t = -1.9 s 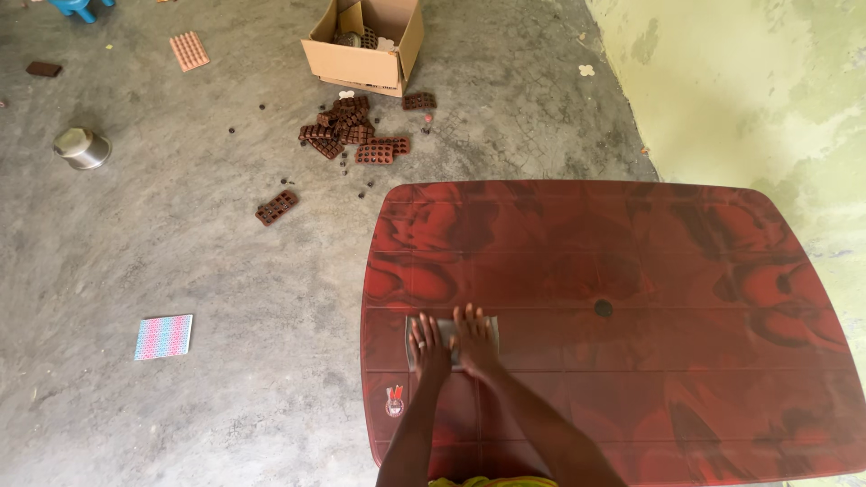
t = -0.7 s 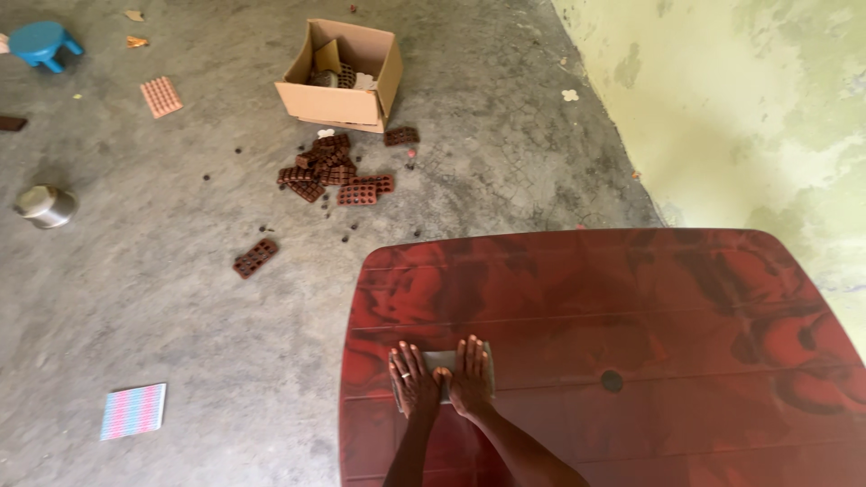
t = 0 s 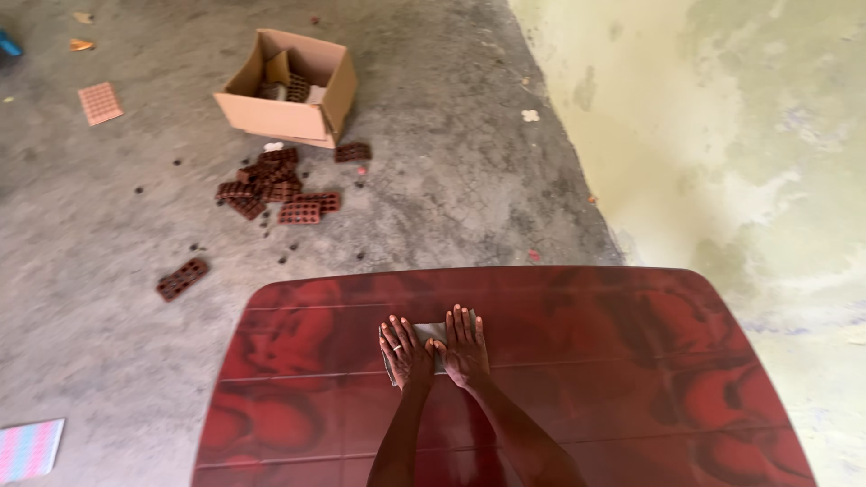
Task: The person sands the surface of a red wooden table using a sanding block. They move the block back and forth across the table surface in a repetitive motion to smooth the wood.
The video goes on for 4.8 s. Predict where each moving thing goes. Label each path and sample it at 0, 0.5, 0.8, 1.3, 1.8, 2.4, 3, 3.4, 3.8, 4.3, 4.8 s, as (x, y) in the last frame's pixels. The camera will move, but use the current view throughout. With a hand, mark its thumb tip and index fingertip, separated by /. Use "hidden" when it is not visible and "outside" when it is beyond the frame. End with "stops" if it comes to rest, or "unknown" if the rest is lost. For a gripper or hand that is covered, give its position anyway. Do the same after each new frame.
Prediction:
grey sandpaper sheet: (433, 348) (505, 339) (518, 365) (530, 439) outside outside outside outside outside stops
left hand: (430, 338)/(401, 317) (502, 329)/(473, 306) (512, 357)/(482, 333) (525, 430)/(493, 397) outside outside outside outside outside outside outside
right hand: (434, 343)/(451, 313) (511, 332)/(531, 303) (527, 360)/(548, 330) (541, 439)/(558, 405) outside outside outside outside outside outside outside

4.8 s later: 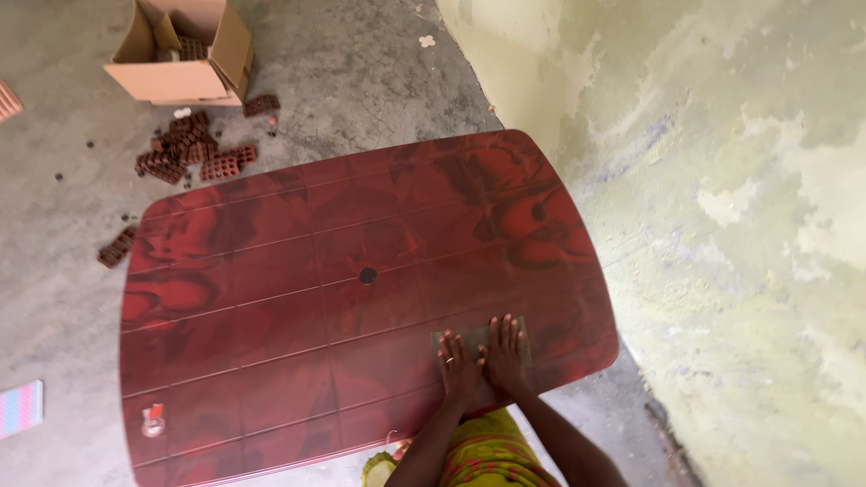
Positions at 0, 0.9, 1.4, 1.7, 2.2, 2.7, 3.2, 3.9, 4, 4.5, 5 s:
grey sandpaper sheet: (482, 350) (473, 289) (454, 247) (448, 223) (447, 210) (462, 231) (488, 287) (443, 350) (445, 351) (526, 314) (534, 288)
left hand: (484, 356)/(456, 331) (477, 291)/(445, 276) (459, 246)/(429, 234) (452, 223)/(423, 210) (451, 209)/(426, 195) (467, 232)/(442, 216) (496, 293)/(470, 271) (449, 355)/(421, 331) (454, 359)/(423, 334) (534, 338)/(505, 301) (542, 309)/(514, 276)
right hand: (477, 341)/(494, 311) (471, 282)/(479, 254) (454, 241)/(461, 217) (446, 217)/(454, 195) (446, 207)/(455, 186) (461, 228)/(473, 206) (488, 284)/(503, 260) (441, 347)/(451, 317) (445, 347)/(456, 315) (526, 313)/(540, 283) (532, 286)/(546, 256)

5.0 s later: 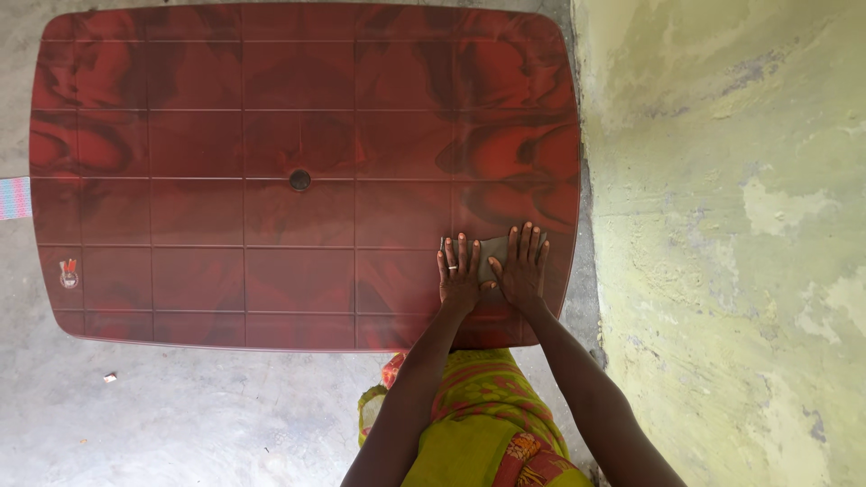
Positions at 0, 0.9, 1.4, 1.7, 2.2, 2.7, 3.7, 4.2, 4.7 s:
grey sandpaper sheet: (492, 260) (479, 238) (469, 185) (467, 148) (484, 115) (459, 122) (339, 130) (335, 229) (404, 308)
left hand: (497, 281)/(475, 240) (480, 262)/(456, 220) (474, 207)/(444, 170) (472, 170)/(442, 135) (487, 139)/(467, 100) (461, 147)/(454, 111) (341, 154)/(324, 120) (339, 251)/(318, 215) (402, 324)/(390, 288)
right hand: (490, 259)/(516, 229) (482, 242)/(500, 213) (468, 187)/(487, 157) (466, 150)/(483, 119) (484, 117)/(498, 86) (453, 124)/(466, 96) (339, 136)/(348, 108) (333, 238)/(341, 207) (401, 312)/(409, 279)

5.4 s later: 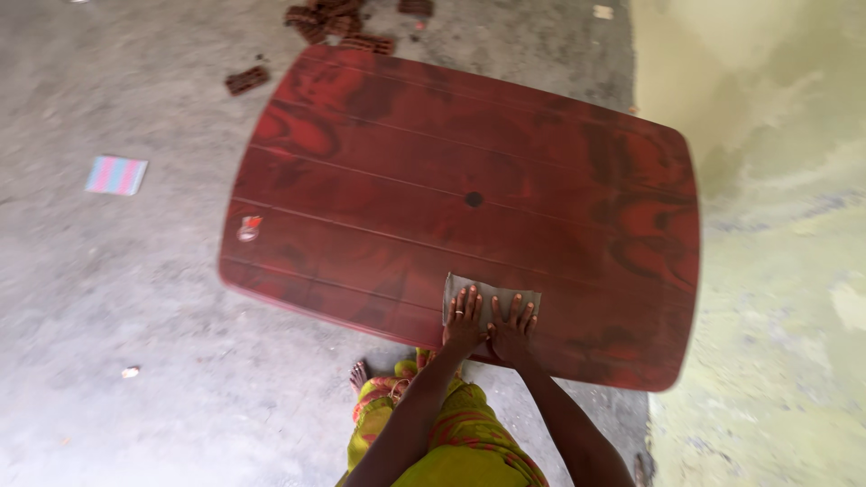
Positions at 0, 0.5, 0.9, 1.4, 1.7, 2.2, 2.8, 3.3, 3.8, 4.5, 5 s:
grey sandpaper sheet: (491, 307) (372, 301) (410, 304) (390, 296) (336, 282) (326, 271) (340, 215) (367, 161) (379, 137) (420, 136) (409, 168)
left hand: (493, 333)/(481, 288) (372, 335)/(359, 283) (419, 329)/(411, 283) (382, 323)/(383, 280) (326, 305)/(320, 267) (313, 280)/(306, 255) (331, 229)/(324, 198) (363, 169)/(354, 139) (381, 152)/(375, 121) (418, 152)/(411, 122) (405, 193)/(399, 156)
right hand: (486, 322)/(492, 294) (372, 324)/(375, 292) (403, 331)/(417, 296) (368, 320)/(378, 284) (319, 314)/(325, 280) (321, 296)/(323, 266) (331, 236)/(335, 211) (352, 182)/(364, 155) (365, 160)/(376, 129) (417, 161)/(429, 135) (406, 196)/(419, 169)

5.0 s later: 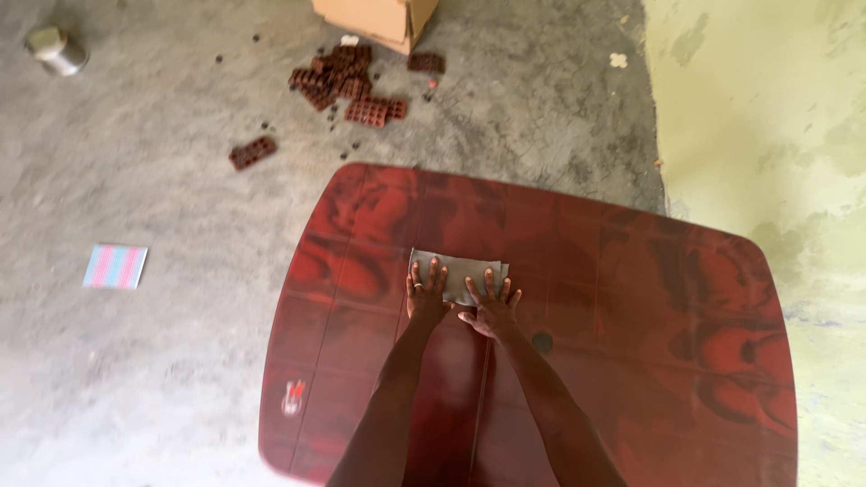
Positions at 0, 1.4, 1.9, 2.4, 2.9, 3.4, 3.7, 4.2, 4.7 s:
grey sandpaper sheet: (457, 279) (423, 442) (433, 442) (523, 440) (551, 444) (553, 453) (555, 450) (556, 425) (546, 379)
left hand: (454, 306)/(445, 264) (412, 462)/(408, 420) (427, 463)/(418, 413) (517, 463)/(507, 412) (532, 444)/(523, 413) (556, 448)/(523, 412) (556, 441)/(519, 410) (549, 408)/(512, 385) (546, 363)/(510, 340)
right hand: (459, 315)/(469, 279) (418, 474)/(431, 433) (421, 477)/(441, 431) (531, 484)/(541, 437) (561, 460)/(583, 422) (557, 458)/(581, 425) (563, 446)/(588, 422) (564, 412)/(600, 397) (556, 363)/(591, 351)

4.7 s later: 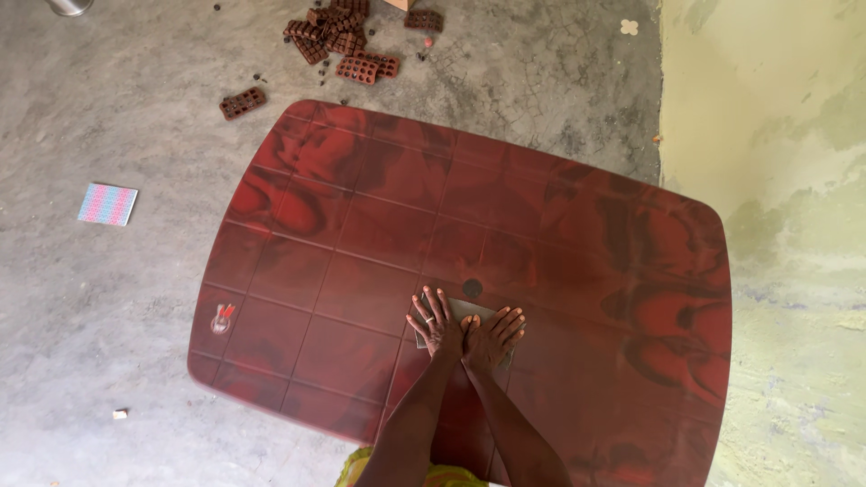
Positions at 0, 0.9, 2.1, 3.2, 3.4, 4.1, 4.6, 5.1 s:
grey sandpaper sheet: (465, 329) (489, 233) (524, 205) (562, 283) (557, 312) (541, 411) (592, 419) (607, 360)
left hand: (470, 315)/(438, 290) (493, 220)/(465, 197) (525, 196)/(515, 172) (563, 275)/(544, 249) (560, 304)/(543, 276) (539, 399)/(520, 368) (590, 410)/(569, 376) (604, 353)/(583, 323)
right hand: (476, 315)/(511, 306) (498, 222)/(528, 216) (532, 194)/(559, 181) (569, 276)/(599, 264) (567, 304)/(595, 291) (549, 403)/(581, 387) (602, 411)/(636, 396) (616, 350)/(647, 333)

